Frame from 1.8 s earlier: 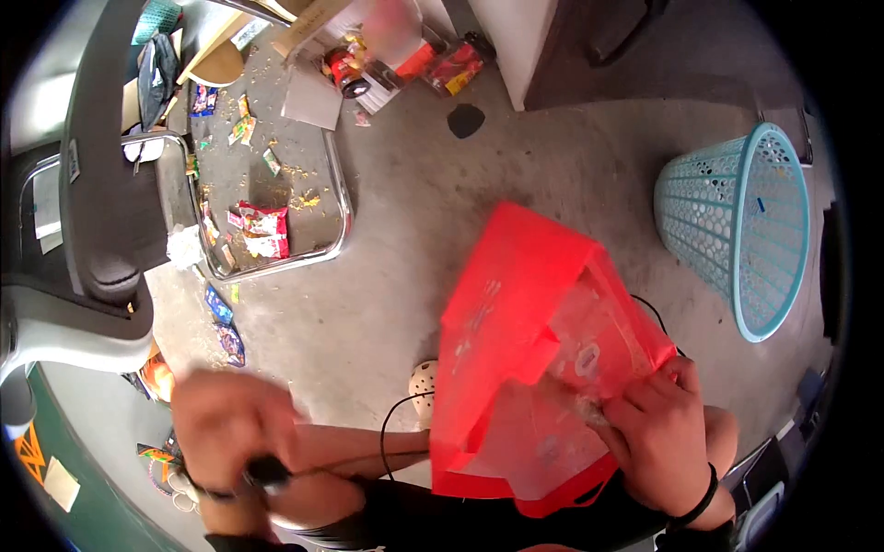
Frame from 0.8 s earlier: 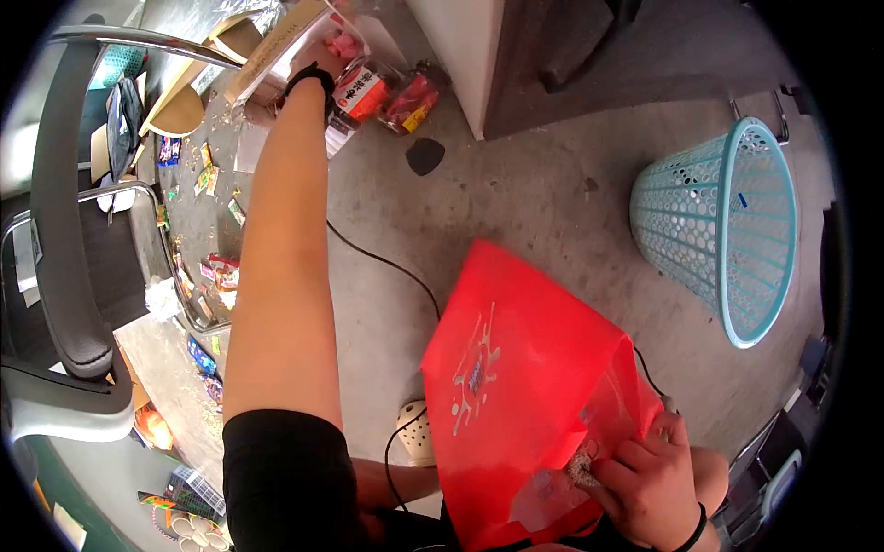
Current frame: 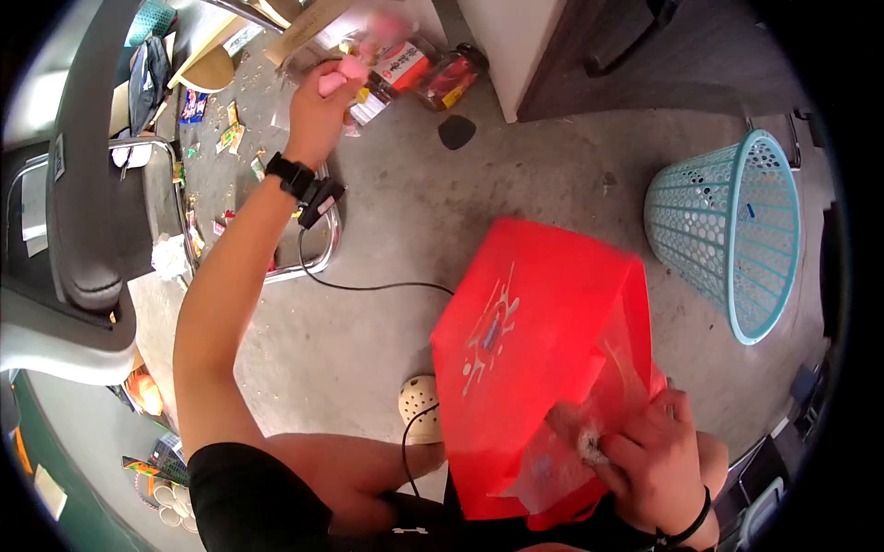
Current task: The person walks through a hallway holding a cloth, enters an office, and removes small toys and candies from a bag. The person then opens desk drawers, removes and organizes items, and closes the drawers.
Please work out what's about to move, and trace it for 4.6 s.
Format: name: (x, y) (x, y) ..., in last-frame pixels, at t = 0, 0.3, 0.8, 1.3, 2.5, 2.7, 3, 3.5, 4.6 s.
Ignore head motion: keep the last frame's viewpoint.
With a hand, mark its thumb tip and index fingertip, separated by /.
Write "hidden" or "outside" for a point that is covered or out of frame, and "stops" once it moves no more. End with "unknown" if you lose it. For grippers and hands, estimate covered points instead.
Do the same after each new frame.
red tote bag: (541, 366) (539, 430) outside outside outside outside outside outside outside
grey cleaning cloth: (583, 436) (596, 451) (709, 507) (686, 514) (656, 520) (651, 507) (630, 536) (655, 516) (665, 523)
pink toy pig: (331, 84) (308, 70) (717, 464) (670, 546) (604, 547) (610, 493) (604, 484) (617, 528) (633, 523)
pink toy pig: (354, 68) (365, 36) (771, 439) (759, 470) (708, 489) (715, 470) (699, 504) (731, 479) (742, 488)
yellow-wrapped candy: (360, 94) (370, 101) (701, 485) (678, 533) (608, 534) (644, 485) (668, 475) (718, 469) (743, 484)
clear-wrapped round candies: hidden (344, 119) (495, 298) (651, 543) (609, 533) (616, 494) (605, 494) (653, 519) (625, 522)
left hand: (358, 80)/(347, 67) (352, 64)/(362, 31) (722, 470)/(788, 402) (692, 543)/(751, 482) outside/(715, 472) (637, 515)/(704, 425) (657, 502)/(688, 428) (642, 533)/(694, 487) (655, 531)/(699, 469)
right hand: (597, 459)/(611, 455) (626, 491)/(635, 467) (742, 494)/(778, 405) (762, 492)/(763, 432) (688, 516)/(689, 473) (707, 496)/(713, 440) (663, 538)/(705, 463) (699, 500)/(710, 446) (717, 516)/(732, 466)

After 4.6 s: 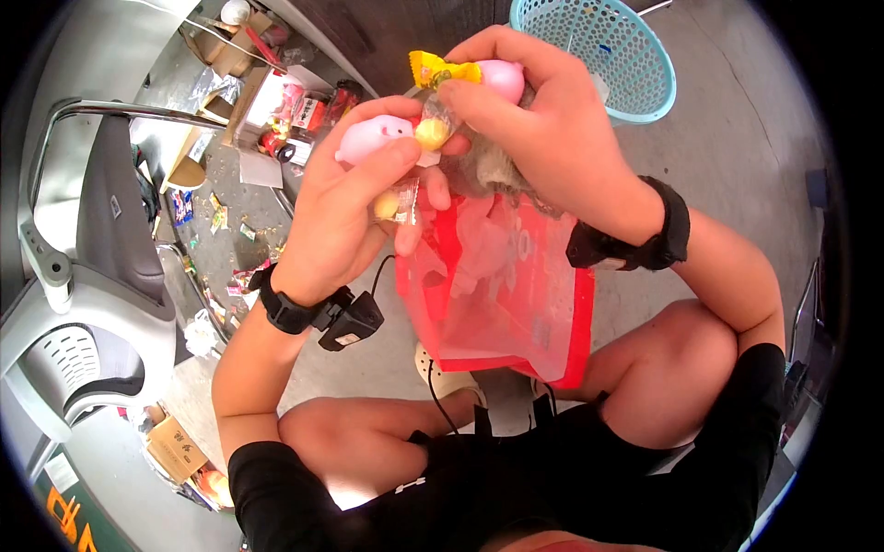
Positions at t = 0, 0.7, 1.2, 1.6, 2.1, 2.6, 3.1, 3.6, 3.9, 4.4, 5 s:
red tote bag: (495, 287) (488, 281) (483, 281) (485, 294) (468, 256) (468, 259) (459, 253) (462, 249) (461, 261) (454, 250) (464, 254)
grey cleaning cloth: (495, 166) (486, 173) (471, 168) (432, 125) (447, 176) (469, 174) (442, 148) (433, 136) (432, 143) (427, 158) (445, 149)
pink toy pig: (373, 138) (358, 140) (322, 136) (347, 148) (301, 143) (281, 122) (321, 159) (333, 133) (330, 123) (314, 118) (352, 122)
pink toy pig: (499, 81) (495, 92) (485, 94) (452, 171) (442, 140) (454, 158) (432, 168) (436, 163) (431, 169) (439, 178) (440, 195)
yellow-wrapped candy: (442, 70) (440, 75) (429, 83) (404, 173) (334, 159) hidden hidden hidden hidden hidden hidden
clear-wrapped round candies: (414, 166) (403, 166) (364, 156) (386, 202) (339, 176) hidden hidden hidden hidden hidden hidden
left hand: (398, 133)/(422, 105) (382, 136)/(402, 110) (340, 126)/(359, 110) (366, 130)/(383, 124) (321, 135)/(321, 130) (287, 120)/(277, 112) (333, 156)/(330, 164) (347, 134)/(343, 126) (346, 123)/(346, 116) (329, 117)/(327, 110) (367, 129)/(354, 119)
right hand: (449, 93)/(445, 83) (451, 93)/(440, 86) (441, 105)/(434, 95) (423, 185)/(401, 153) (422, 173)/(409, 134) (455, 184)/(430, 144) (438, 191)/(410, 158) (443, 186)/(417, 158) (434, 199)/(408, 162) (447, 215)/(417, 171) (453, 212)/(422, 190)

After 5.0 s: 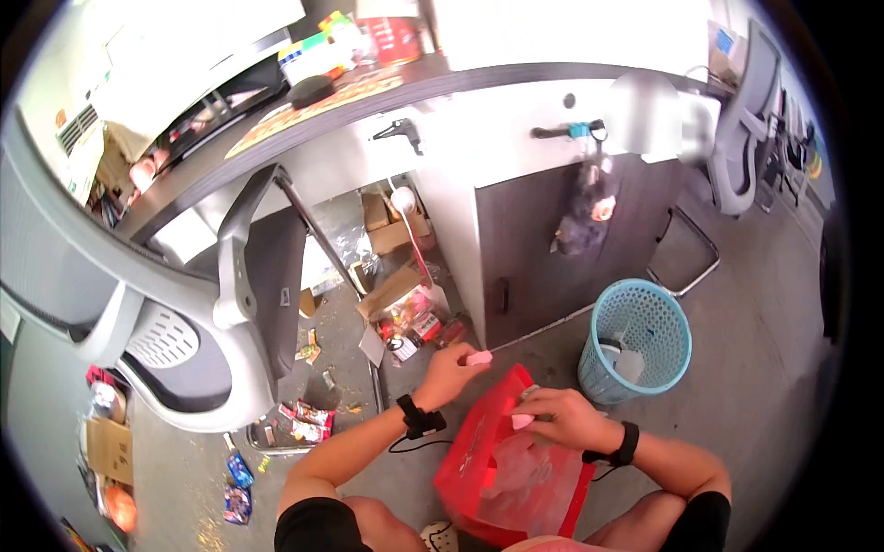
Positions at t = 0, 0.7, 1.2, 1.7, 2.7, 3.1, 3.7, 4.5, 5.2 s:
red tote bag: (508, 462) (517, 475) (509, 471) (546, 483) stops
grey cleaning cloth: (533, 397) (594, 406) (620, 417) (663, 434) hidden hidden hidden hidden hidden
pink toy pig: (478, 359) (461, 364) (482, 323) (457, 357) hidden hidden hidden hidden hidden
pink toy pig: (522, 420) (513, 412) (516, 403) (633, 396) hidden hidden hidden hidden hidden
left hand: (486, 368)/(479, 357) (470, 374)/(466, 360) (490, 338)/(486, 323) (473, 360)/(467, 349) unknown
right hand: (525, 430)/(514, 414) (520, 422)/(511, 406) (522, 416)/(515, 400) (631, 417)/(631, 399) unknown

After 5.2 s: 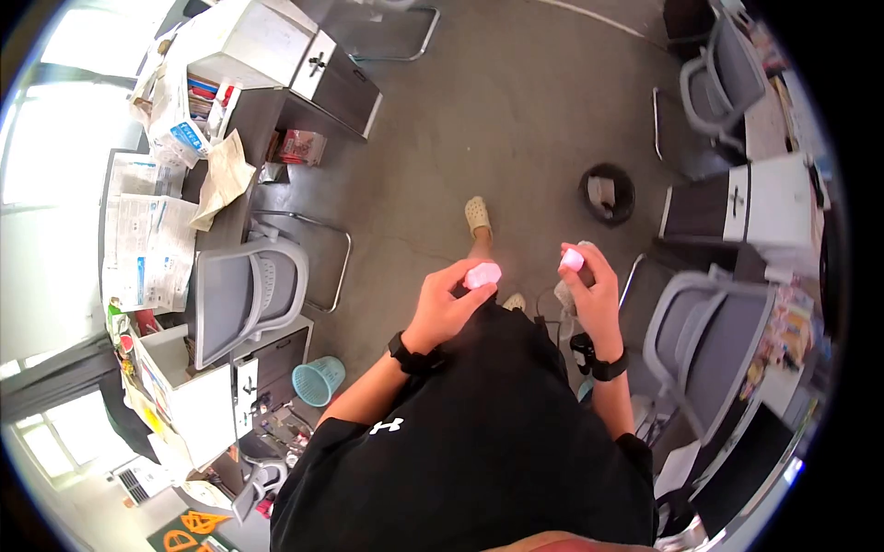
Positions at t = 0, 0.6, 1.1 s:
grey cleaning cloth: (568, 297) (524, 49) outside
pink toy pig: (482, 276) (480, 0) outside
pink toy pig: (572, 259) (539, 32) outside
left hand: (490, 286)/(490, 264) (486, 2)/outside outside
right hand: (562, 268)/(566, 249) (533, 36)/(534, 32) outside

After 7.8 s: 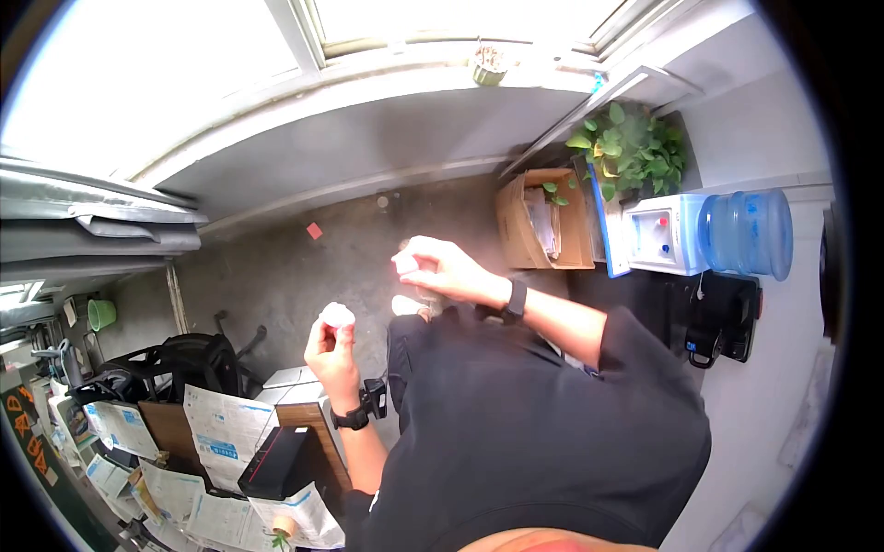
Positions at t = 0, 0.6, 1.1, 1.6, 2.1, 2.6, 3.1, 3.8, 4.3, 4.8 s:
grey cleaning cloth: (421, 283) (353, 245) (275, 282) (187, 349) (198, 328) (249, 351) (249, 390) (251, 383) (250, 377) (258, 375)
pink toy pig: (337, 316) (301, 271) (241, 311) (211, 359) (220, 335) (265, 358) (280, 380) (306, 390) (298, 383) (286, 380)
pink toy pig: (405, 262) (327, 232) (264, 282) (192, 339) (201, 327) (248, 363) (244, 402) (241, 397) (241, 387) (252, 391)
white cabinet drawer: (307, 385) (307, 385) (307, 385) (307, 385) (307, 385) (307, 385) (285, 403) (292, 402) (286, 391) (283, 382)
left hand: (350, 321)/(341, 310) (300, 268)/(302, 268) (243, 311)/(242, 306) (214, 359)/(217, 366) (219, 334)/(222, 337) (264, 355)/(266, 356) (281, 375)/(279, 381) (304, 386)/(306, 389) (296, 381)/(296, 388) (289, 378)/(286, 386)
right hand: (403, 281)/(401, 268) (329, 242)/(326, 235) (267, 289)/(260, 284) (195, 343)/(191, 342) (202, 327)/(201, 329) (250, 361)/(250, 362) (246, 400)/(248, 403) (241, 398)/(245, 400) (245, 387)/(243, 393) (255, 390)/(253, 391)

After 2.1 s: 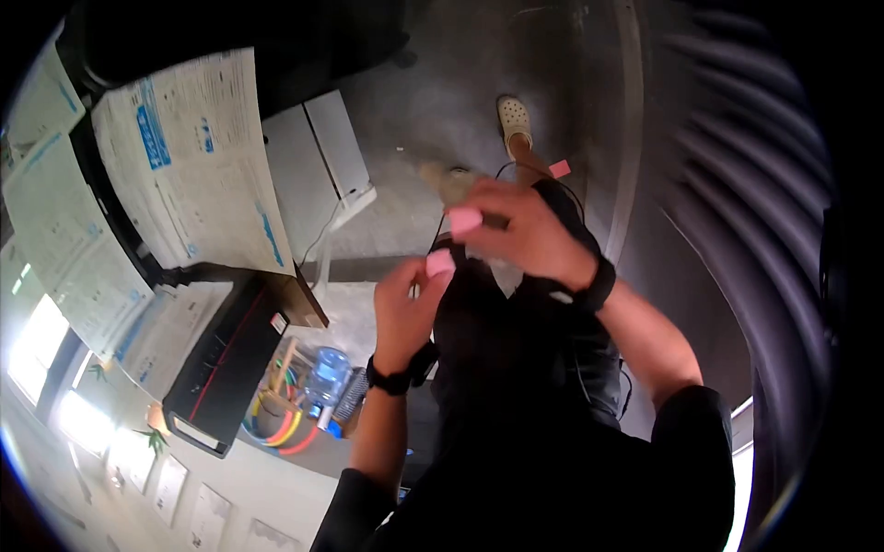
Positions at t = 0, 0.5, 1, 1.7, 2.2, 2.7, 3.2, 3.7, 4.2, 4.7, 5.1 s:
grey cleaning cloth: (456, 186) (372, 132) (288, 126) (303, 118) (318, 146) (327, 161) (335, 157) (340, 168) (338, 184) (338, 176) (341, 174)
pink toy pig: (439, 262) (368, 176) (329, 182) (327, 227) (342, 252) (338, 221) (354, 227) (356, 226) (354, 202) stops
pink toy pig: (464, 219) (345, 130) (260, 130) (267, 116) (291, 144) (292, 162) (308, 151) (324, 160) (324, 174) (333, 170) (337, 169)
white cabinet drawer: (304, 166) (304, 166) (286, 155) (292, 167) (311, 175) (323, 164) (357, 160) stops
left hand: (443, 273)/(436, 274) (374, 177)/(372, 180) (339, 181)/(327, 182) (333, 224)/(328, 227) (343, 245)/(332, 249) (343, 223)/(328, 226) (358, 225)/(345, 231) (362, 221)/(347, 226) (357, 201)/(346, 208) (350, 204)/(348, 211) (349, 202)/(351, 208)
right hand: (465, 238)/(458, 217) (351, 137)/(349, 130) (265, 136)/(261, 134) (266, 121)/(264, 122) (293, 150)/(280, 150) (296, 169)/(293, 161) (313, 156)/(306, 148) (330, 164)/(316, 160) (330, 182)/(313, 171) (342, 179)/(327, 165) (351, 178)/(332, 169)

